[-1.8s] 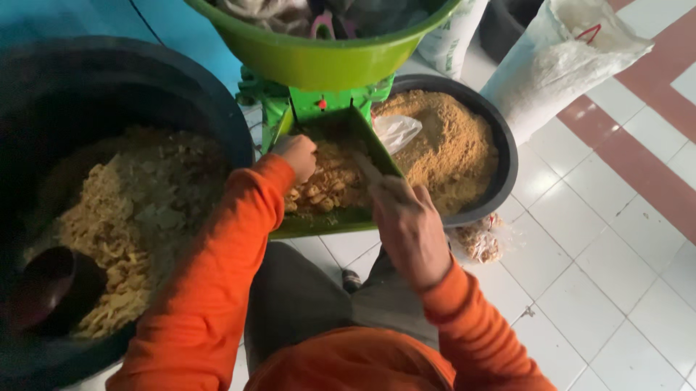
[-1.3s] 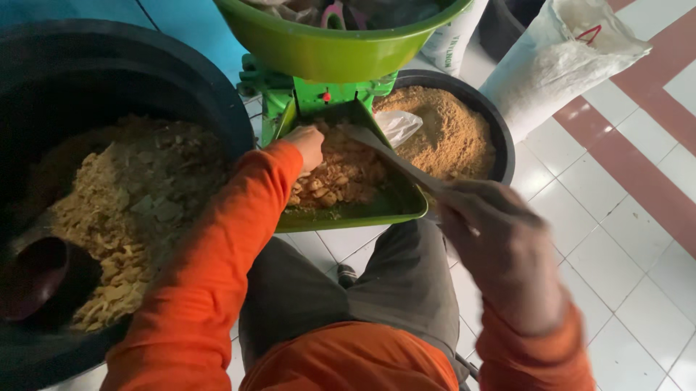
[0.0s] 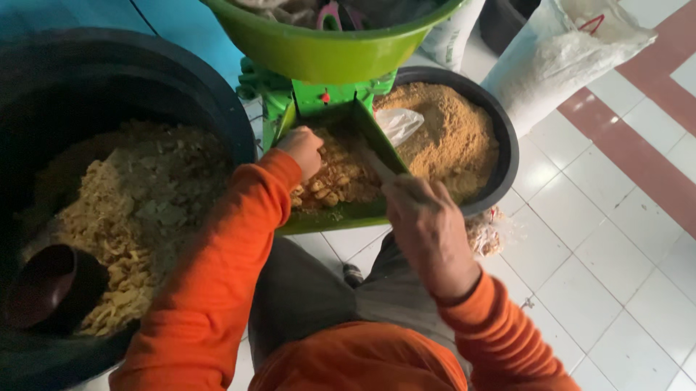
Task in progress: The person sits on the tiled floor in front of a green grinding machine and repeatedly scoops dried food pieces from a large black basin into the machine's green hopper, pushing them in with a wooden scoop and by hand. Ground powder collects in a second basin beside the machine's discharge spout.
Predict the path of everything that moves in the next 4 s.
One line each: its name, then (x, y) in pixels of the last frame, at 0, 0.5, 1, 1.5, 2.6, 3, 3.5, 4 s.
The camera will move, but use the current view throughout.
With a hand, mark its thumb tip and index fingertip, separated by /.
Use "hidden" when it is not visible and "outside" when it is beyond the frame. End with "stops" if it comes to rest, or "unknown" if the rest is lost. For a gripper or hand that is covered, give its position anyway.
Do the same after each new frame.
long wooden spatula: (385, 174) (406, 172) (345, 175) (346, 178) (389, 176) (400, 167) (386, 163) (377, 181)
left hand: (317, 150)/(318, 149) (313, 135)/(317, 129) (305, 121)/(307, 108) (308, 128)/(307, 126) (318, 149)/(320, 146) (315, 171)/(333, 169) (308, 183)/(310, 174) (311, 185)/(306, 165)
right hand: (391, 198)/(386, 184) (425, 204)/(422, 189) (366, 215)/(357, 198) (358, 211)/(349, 191) (396, 204)/(390, 187) (419, 198)/(418, 184) (397, 190)/(393, 179) (402, 216)/(397, 202)

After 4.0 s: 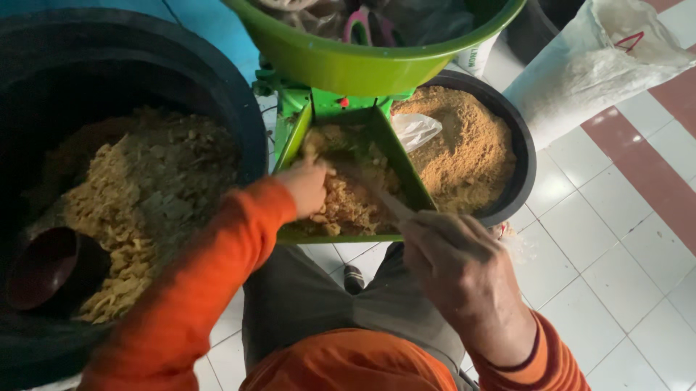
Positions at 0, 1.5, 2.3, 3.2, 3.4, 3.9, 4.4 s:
long wooden spatula: (391, 204) (364, 190) (396, 205) (377, 183) (410, 190) (484, 213) (472, 249)
small pile of dried food pieces: (346, 195) (341, 191) (345, 202) (339, 193) (351, 195) (330, 194) (326, 183)
left hand: (321, 189)/(317, 168) (308, 150)/(316, 131) (317, 157)/(320, 141) (327, 123)/(333, 112) (337, 158)/(340, 153) (356, 179)/(354, 175) (348, 134)/(351, 131)
right hand: (414, 243)/(411, 230) (378, 240)/(372, 220) (408, 230)/(407, 220) (383, 226)/(377, 204) (421, 221)/(418, 206) (586, 301)/(596, 279) (542, 316)/(541, 293)

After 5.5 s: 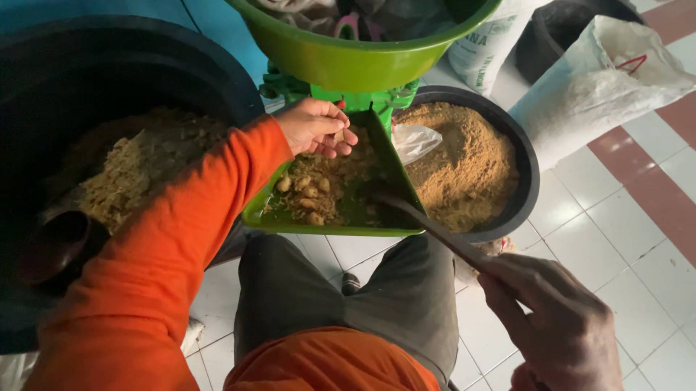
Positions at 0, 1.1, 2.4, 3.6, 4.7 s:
long wooden spatula: (446, 237) (388, 182) (394, 176) (377, 183) (368, 189)
small pile of dried food pieces: (319, 181) (320, 169) (332, 175) (328, 173) (326, 173)
left hand: (340, 122)/(344, 125) (231, 307)/(241, 282) (327, 166)/(326, 161) (328, 131)/(334, 125) (319, 129)/(319, 127)
right hand: (486, 286)/(490, 264) (400, 208)/(400, 201) (403, 202)/(402, 189) (392, 219)/(390, 205) (371, 221)/(368, 205)

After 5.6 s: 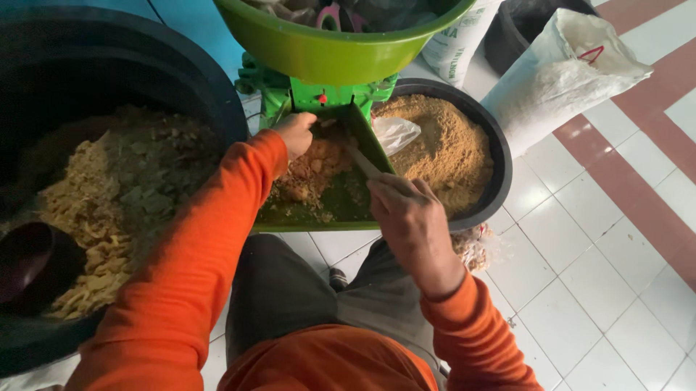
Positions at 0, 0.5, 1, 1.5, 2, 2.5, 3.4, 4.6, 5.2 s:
long wooden spatula: (370, 169) (401, 195) (393, 186) (375, 170) (343, 172) (362, 180) (342, 173) (411, 174) (484, 182)
small pile of dried food pieces: (312, 168) (306, 165) (308, 151) (310, 152) (306, 157) (302, 154) (306, 156) (310, 141) (310, 139)
left hand: (311, 131)/(323, 117) (313, 133)/(318, 117) (272, 208)/(279, 205) (274, 167)/(278, 171) (281, 168)/(288, 157) (283, 163)/(282, 158) (286, 161)/(286, 158) (327, 200)/(347, 194) (343, 201)/(354, 195)
right hand: (379, 201)/(375, 187) (428, 245)/(431, 229) (400, 208)/(396, 196) (381, 196)/(376, 182) (353, 212)/(345, 194) (365, 207)/(361, 191) (348, 205)/(343, 188) (470, 237)/(472, 220) (576, 287)/(577, 263)

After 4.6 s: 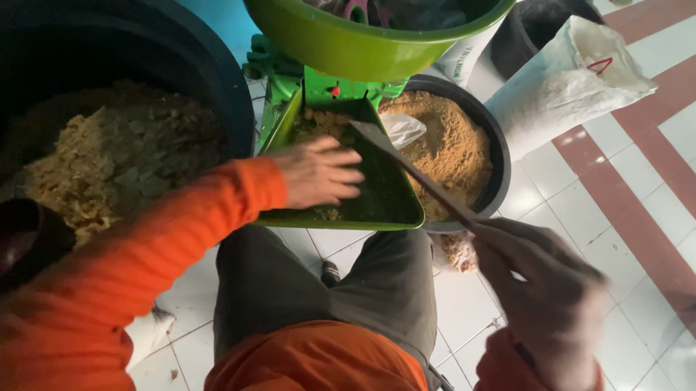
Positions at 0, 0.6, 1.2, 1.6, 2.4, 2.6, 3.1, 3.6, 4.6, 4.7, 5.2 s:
long wooden spatula: (426, 182) (494, 192) (397, 181) (267, 79) (244, 73) (241, 81) (250, 94) (308, 97) (393, 163) (386, 159) (391, 166)
small pile of dried food pieces: (319, 136) (317, 133) (318, 131) (297, 153) (324, 129) (318, 129) (328, 129) (328, 129) (328, 127) (330, 125) (333, 130)
left hand: (330, 197)/(351, 192) (346, 199)/(357, 193) (384, 183)/(382, 172) (296, 116)/(300, 104) (277, 113)/(280, 101) (277, 117)/(280, 109) (278, 128)/(279, 117) (307, 129)/(303, 118) (316, 142)/(317, 132) (316, 143)/(324, 134) (308, 144)/(313, 137)
right hand: (482, 251)/(487, 235) (578, 305)/(582, 281) (420, 203)/(448, 180) (342, 194)/(323, 215) (308, 180)/(291, 162) (316, 218)/(289, 213) (309, 191)/(295, 161) (328, 177)/(326, 133) (412, 184)/(438, 182) (405, 188)/(426, 186) (415, 199)/(436, 198)

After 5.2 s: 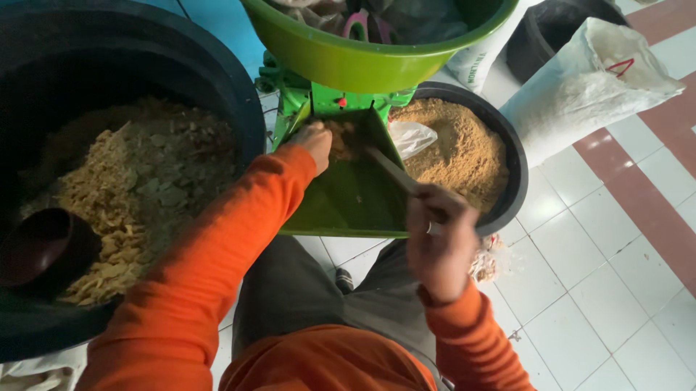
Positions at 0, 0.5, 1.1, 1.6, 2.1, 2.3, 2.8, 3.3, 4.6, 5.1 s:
long wooden spatula: (399, 175) (395, 182) (367, 184) (358, 181) (410, 211) (383, 179) (407, 211) (365, 179) (383, 197) (380, 174)
left hand: (321, 153)/(326, 146) (317, 157)/(319, 150) (315, 128)/(321, 114) (317, 132)/(318, 123) (330, 133)/(340, 126) (328, 154)/(332, 154) (323, 145)/(326, 143) (315, 140)/(318, 134) (319, 160)/(321, 159) (329, 138)/(333, 132)
right hand: (423, 207)/(444, 206) (403, 206)/(423, 206) (395, 220)/(415, 219) (364, 214)/(379, 211) (435, 248)/(455, 249) (390, 213)/(408, 209) (430, 243)/(454, 244) (375, 216)/(391, 213) (393, 216)/(408, 218) (398, 215)/(410, 212)

